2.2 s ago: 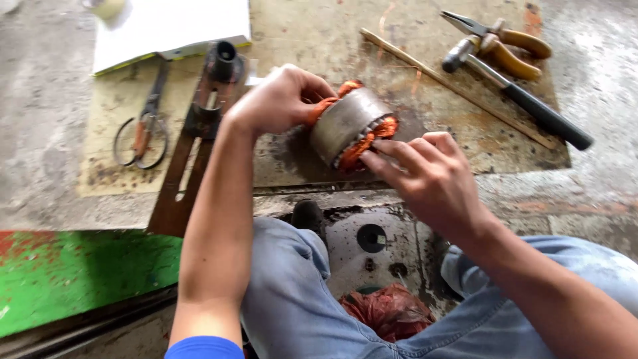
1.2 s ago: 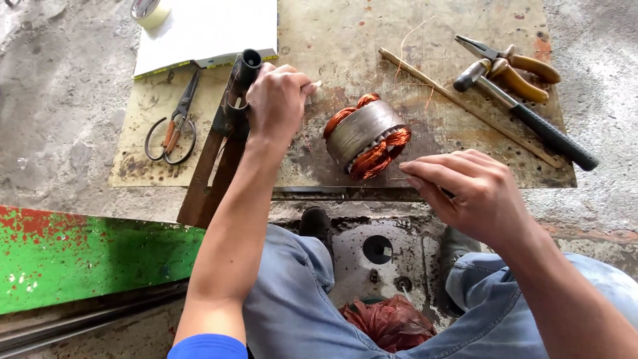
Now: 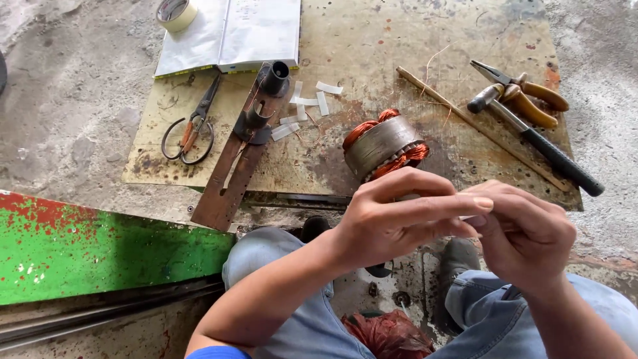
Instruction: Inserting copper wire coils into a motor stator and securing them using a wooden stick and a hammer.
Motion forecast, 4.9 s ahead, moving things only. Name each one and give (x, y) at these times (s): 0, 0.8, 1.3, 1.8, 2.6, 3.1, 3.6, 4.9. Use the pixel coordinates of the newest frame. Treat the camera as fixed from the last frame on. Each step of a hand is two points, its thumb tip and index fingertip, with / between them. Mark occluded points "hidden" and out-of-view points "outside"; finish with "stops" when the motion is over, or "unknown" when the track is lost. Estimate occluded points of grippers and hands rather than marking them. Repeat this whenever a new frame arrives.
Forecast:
white insulation paper strip: (471, 216) (471, 217) (468, 206) (466, 195) (466, 199) (436, 184) (407, 168) hidden
left hand: (467, 236)/(477, 205) (472, 220)/(476, 199) (479, 218)/(478, 204) (483, 215)/(484, 180) (479, 209)/(484, 190) (388, 125)/(396, 109) (375, 132)/(380, 123) (377, 136)/(380, 132)
right hand: (473, 211)/(470, 203) (470, 218)/(468, 199) (470, 205)/(470, 206) (467, 203)/(473, 189) (466, 203)/(476, 192) (439, 198)/(446, 182) (410, 178)/(414, 172) (407, 179)/(408, 164)

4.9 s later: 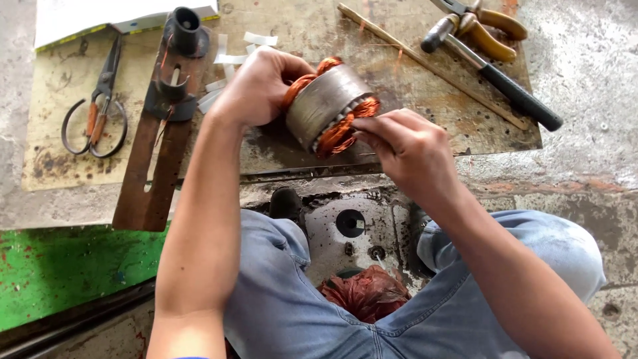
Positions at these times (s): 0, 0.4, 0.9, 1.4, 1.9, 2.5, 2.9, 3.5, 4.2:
hammer with black grip: (486, 70) (486, 70) (486, 70) (486, 70) (486, 70) (486, 70) (486, 70) (488, 66) (416, 181)
left hand: (321, 95)/(324, 89) (321, 99)/(326, 88) (322, 99)/(325, 89) (315, 97)/(321, 86) (312, 100)/(319, 90) (308, 101)/(322, 93) (321, 98)/(326, 90) (314, 101)/(323, 89) (310, 102)/(321, 95)
right hand: (360, 141)/(358, 124) (364, 137)/(386, 105) (352, 127)/(386, 40) (360, 161)/(355, 146) (353, 144)/(346, 141) (353, 146)/(343, 145) (351, 153)/(339, 150) (462, 76)/(472, 56) (428, 191)/(421, 171)

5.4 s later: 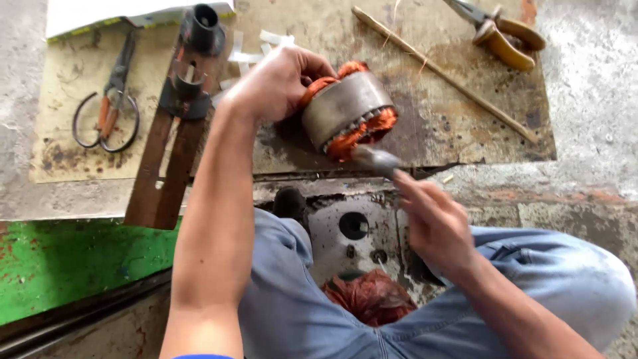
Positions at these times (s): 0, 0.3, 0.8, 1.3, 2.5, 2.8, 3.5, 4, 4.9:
motor stator with copper coils: (348, 112) (350, 106) (351, 110) (353, 106) (363, 114) (354, 114) (365, 111) (360, 106) (364, 105)
hammer with black grip: (402, 179) (405, 162) (397, 174) (490, 61) (487, 70) stops
left hand: (331, 96)/(342, 92) (334, 99)/(341, 94) (327, 102)/(339, 93) (329, 100)/(341, 91) (358, 110)/(397, 66) (368, 120)/(359, 70) (368, 66)/(351, 7) (364, 70)/(349, 99) (370, 67)/(323, 105)
right hand: (410, 195)/(395, 168) (425, 187)/(416, 165) (407, 192)/(404, 164) (482, 71)/(492, 41) (375, 241)/(375, 178) (354, 216)/(346, 224) (424, 144)/(442, 108) (369, 151)/(352, 150) (349, 157)/(346, 147)

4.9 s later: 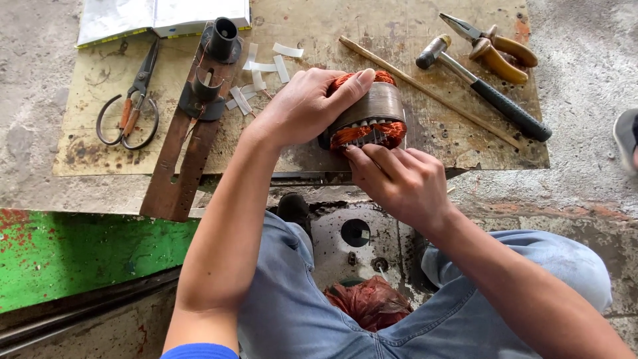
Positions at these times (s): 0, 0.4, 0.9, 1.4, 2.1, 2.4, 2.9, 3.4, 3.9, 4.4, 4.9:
motor stator with copper coils: (366, 111) (367, 111) (364, 110) (371, 111) (371, 112) (371, 111) (374, 111) (377, 111) (379, 112) (379, 110) (369, 115)
left hand: (371, 78)/(330, 111) (373, 78)/(331, 113) (359, 80)/(334, 117) (371, 79)/(328, 111) (376, 74)/(347, 113) (377, 72)/(355, 107) (377, 73)/(357, 107) (381, 72)/(364, 109) (378, 72)/(356, 114) (378, 72)/(350, 115) (368, 79)/(346, 119)
right hand: (351, 160)/(349, 151) (344, 152)/(354, 152) (367, 159)/(355, 158) (380, 153)/(353, 153) (394, 151)/(366, 150) (373, 155)/(354, 152) (352, 159)/(353, 154) (358, 151)/(356, 161) (351, 166)/(357, 153) (375, 158)/(364, 158) (482, 84)/(492, 69)

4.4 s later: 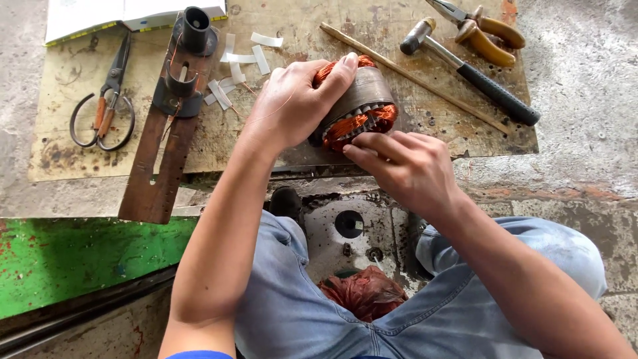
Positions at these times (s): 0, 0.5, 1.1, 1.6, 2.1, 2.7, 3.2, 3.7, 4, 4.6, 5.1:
motor stator with copper coils: (356, 102) (344, 108) (346, 102) (348, 104) (347, 105) (345, 111) (340, 114) (344, 108) (352, 109) (342, 108) (346, 101)
hammer with black grip: (465, 70) (463, 63) (401, 199) (379, 186) (386, 183) (464, 162) (465, 74) stops
left hand: (354, 61)/(329, 108) (344, 69)/(325, 112) (350, 66)/(315, 112) (352, 63)/(319, 115) (349, 68)/(323, 121) (349, 71)/(325, 121) (343, 71)/(310, 112) (344, 71)/(342, 96) (317, 86)/(291, 40) (347, 105)/(316, 53) (290, 50)/(312, 27)
right hand: (358, 151)/(347, 152) (467, 69)/(476, 53) (413, 201)/(409, 187) (391, 202)/(394, 173) (392, 203)/(392, 174) (459, 172)/(456, 151) (382, 154)/(377, 157) (345, 162)/(337, 166) (395, 102)/(402, 41) (387, 168)/(381, 121) (394, 137)/(399, 116)

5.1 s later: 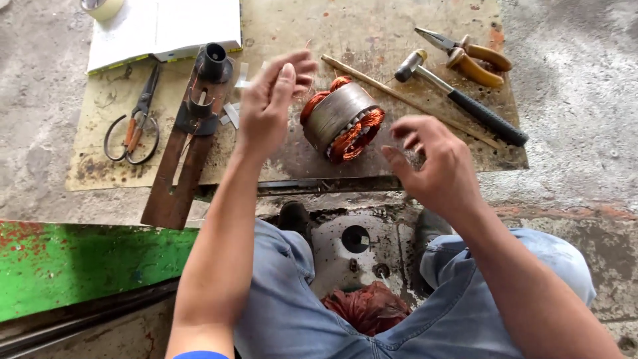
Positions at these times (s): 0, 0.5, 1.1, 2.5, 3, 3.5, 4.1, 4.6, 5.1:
motor stator with copper coils: (342, 120) (340, 123) (344, 144) (353, 127) (353, 127) (351, 127) (350, 130) stops
left hand: (293, 76)/(313, 56) (298, 89)/(289, 65) (316, 100)/(326, 85) (308, 97)/(332, 89) (305, 94)/(336, 103) (311, 85)/(348, 97) (309, 87)/(347, 95) (321, 82)/(340, 117) (358, 73)/(342, 116)
right hand: (385, 151)/(390, 133) (366, 126)/(369, 84) (361, 142)/(389, 95) (358, 186)/(341, 166) (360, 187)/(340, 165) (360, 172)/(355, 166) (373, 177)/(374, 178) (402, 150)/(393, 104) (410, 157)/(406, 91)

